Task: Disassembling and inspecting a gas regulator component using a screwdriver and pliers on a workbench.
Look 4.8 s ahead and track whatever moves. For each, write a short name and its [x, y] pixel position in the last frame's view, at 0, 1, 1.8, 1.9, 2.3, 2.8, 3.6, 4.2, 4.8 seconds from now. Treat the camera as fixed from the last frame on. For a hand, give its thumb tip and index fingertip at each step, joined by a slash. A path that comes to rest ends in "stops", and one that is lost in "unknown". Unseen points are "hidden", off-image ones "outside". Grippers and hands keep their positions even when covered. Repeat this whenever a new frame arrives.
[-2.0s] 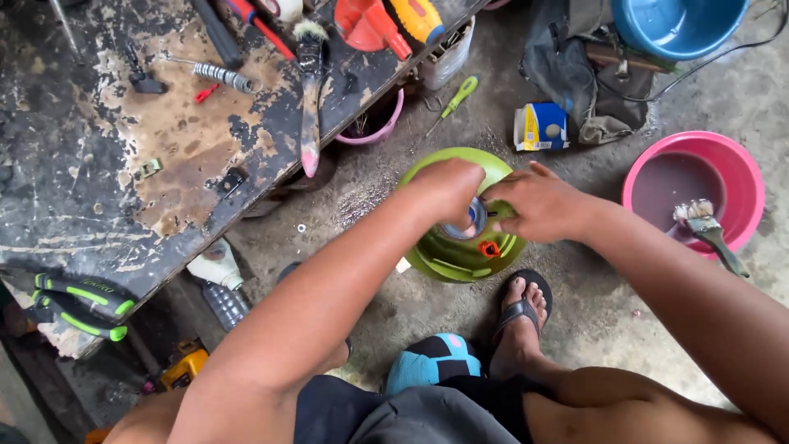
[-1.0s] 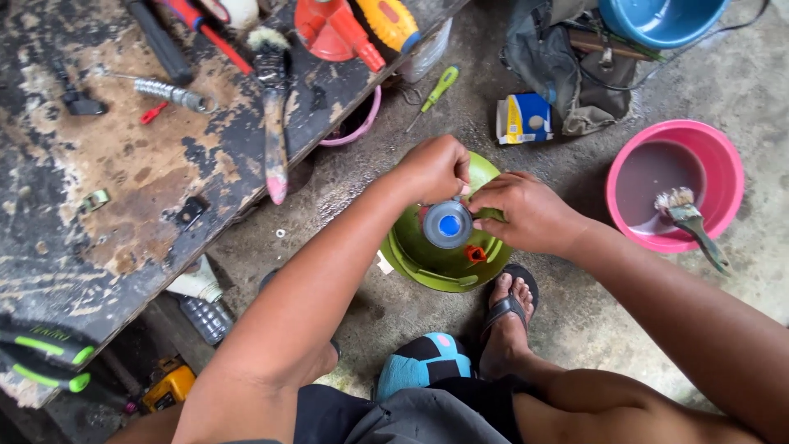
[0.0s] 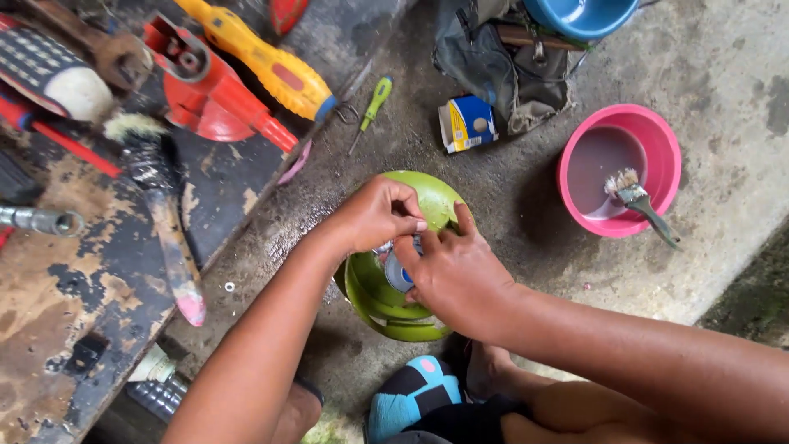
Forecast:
left hand: [420, 230]/[421, 225] [420, 223]/[425, 223] [429, 197]/[420, 225] [429, 198]/[421, 225] [425, 196]/[420, 225] [419, 198]/[415, 228] [414, 200]/[416, 225] [408, 201]/[415, 229] [407, 201]/[415, 228]
right hand: [414, 299]/[407, 246] [415, 297]/[404, 240] [411, 297]/[400, 236] [410, 296]/[399, 236] [415, 302]/[400, 240] [409, 302]/[395, 235] [408, 302]/[393, 238] [412, 295]/[399, 235] [400, 296]/[403, 236]

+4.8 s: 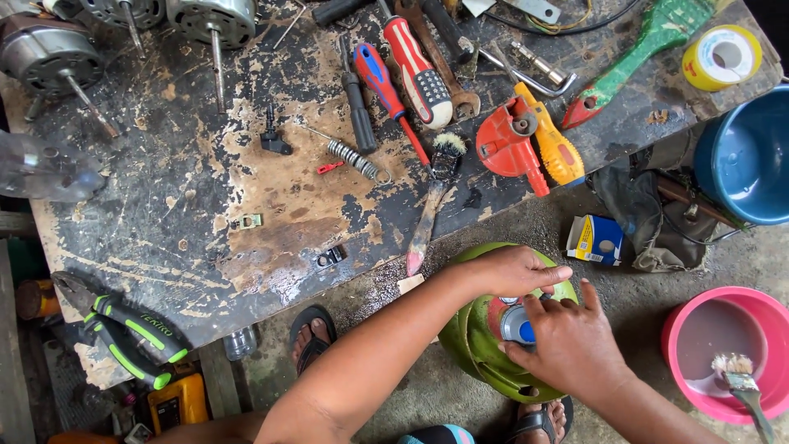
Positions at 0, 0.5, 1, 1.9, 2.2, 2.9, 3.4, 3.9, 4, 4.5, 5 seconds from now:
left hand: [571, 272]/[551, 298] [574, 272]/[555, 297] [580, 282]/[561, 302] [554, 295]/[545, 301] [542, 289]/[553, 303] [552, 300]/[552, 300] [545, 296]/[552, 302] [545, 295]/[552, 303] [546, 296]/[554, 302] [554, 305]/[553, 302] [546, 301]/[552, 301]
right hand: [505, 348]/[530, 300] [503, 348]/[532, 306] [501, 341]/[535, 304] [530, 356]/[529, 308] [531, 348]/[526, 300] [526, 347]/[529, 302] [529, 347]/[532, 302] [542, 335]/[546, 309] [545, 335]/[548, 308] [592, 305]/[582, 299] [565, 334]/[557, 326]

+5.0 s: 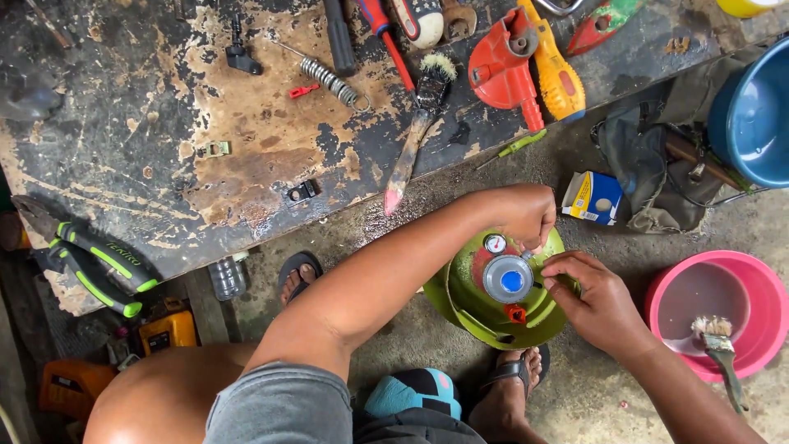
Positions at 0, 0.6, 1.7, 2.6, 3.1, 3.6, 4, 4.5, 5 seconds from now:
gray gas regulator with blue cap: [508, 276] [510, 276] [511, 277] [505, 275] [556, 308] [400, 443] outside [286, 367] [296, 355]
left hand: [533, 250]/[539, 250] [540, 241]/[545, 245] [535, 246]/[540, 252] [546, 260]/[550, 256] [557, 325]/[585, 275] outside/[415, 424] outside/[301, 440] [257, 356]/[307, 342] [272, 341]/[315, 335]
right hand: [548, 283]/[541, 275] [543, 284]/[538, 273] [537, 288]/[542, 301] [536, 301]/[539, 303] [601, 307]/[594, 317] outside [415, 434]/[411, 421] [325, 405]/[317, 356] [335, 373]/[327, 348]

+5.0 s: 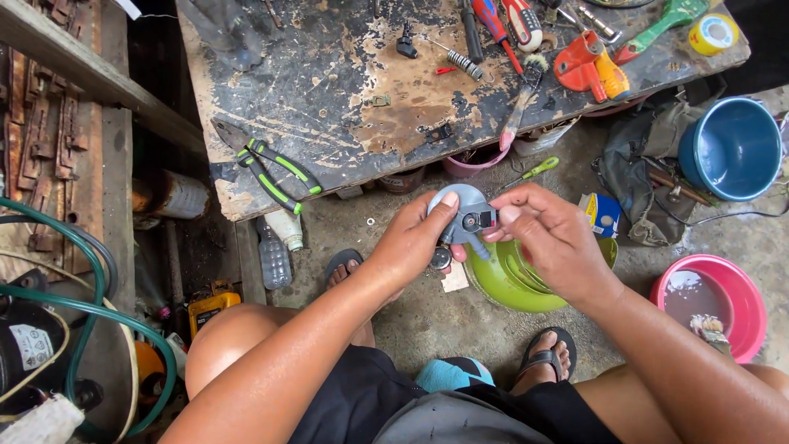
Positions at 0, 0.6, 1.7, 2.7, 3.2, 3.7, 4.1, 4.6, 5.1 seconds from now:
gray gas regulator with blue cap: [461, 216] [463, 218] [414, 200] [349, 132] [372, 136] [403, 158] [411, 164] [396, 167] [390, 163]
screwdriver with American flag handle: [520, 20] [520, 20] [520, 20] outside outside [460, 201] [451, 213] [464, 208] [485, 206]
left hand: [452, 197]/[464, 213] [494, 244]/[463, 208] [449, 214]/[403, 145] [385, 146]/[333, 76] [383, 149]/[374, 116] [405, 181]/[410, 122] [410, 189]/[401, 134] [405, 186]/[390, 142] [398, 169]/[386, 142]
right hand: [502, 214]/[489, 205] [502, 234]/[497, 211] [542, 174]/[531, 167] [508, 28]/[543, 43] outside [460, 188]/[458, 165] [474, 195]/[456, 181] [462, 198]/[449, 168] [475, 220]/[497, 170]

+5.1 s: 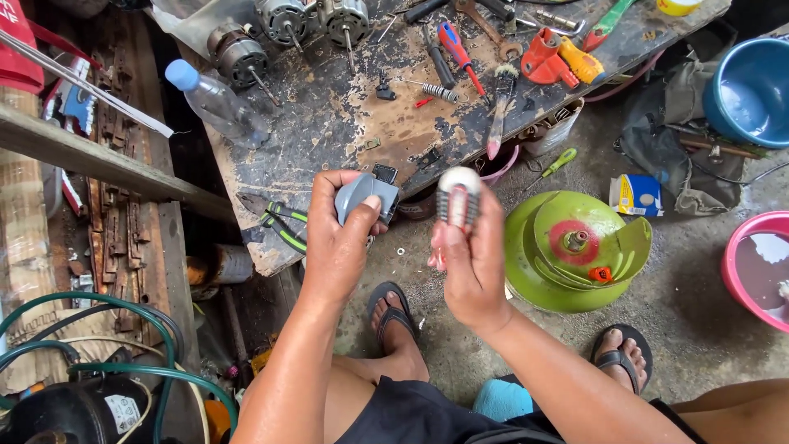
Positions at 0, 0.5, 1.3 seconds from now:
screwdriver with American flag handle: [455, 216] [419, 213] [455, 86]
right hand: [453, 231]/[465, 181] [424, 229]/[430, 188] [455, 113]/[476, 47]

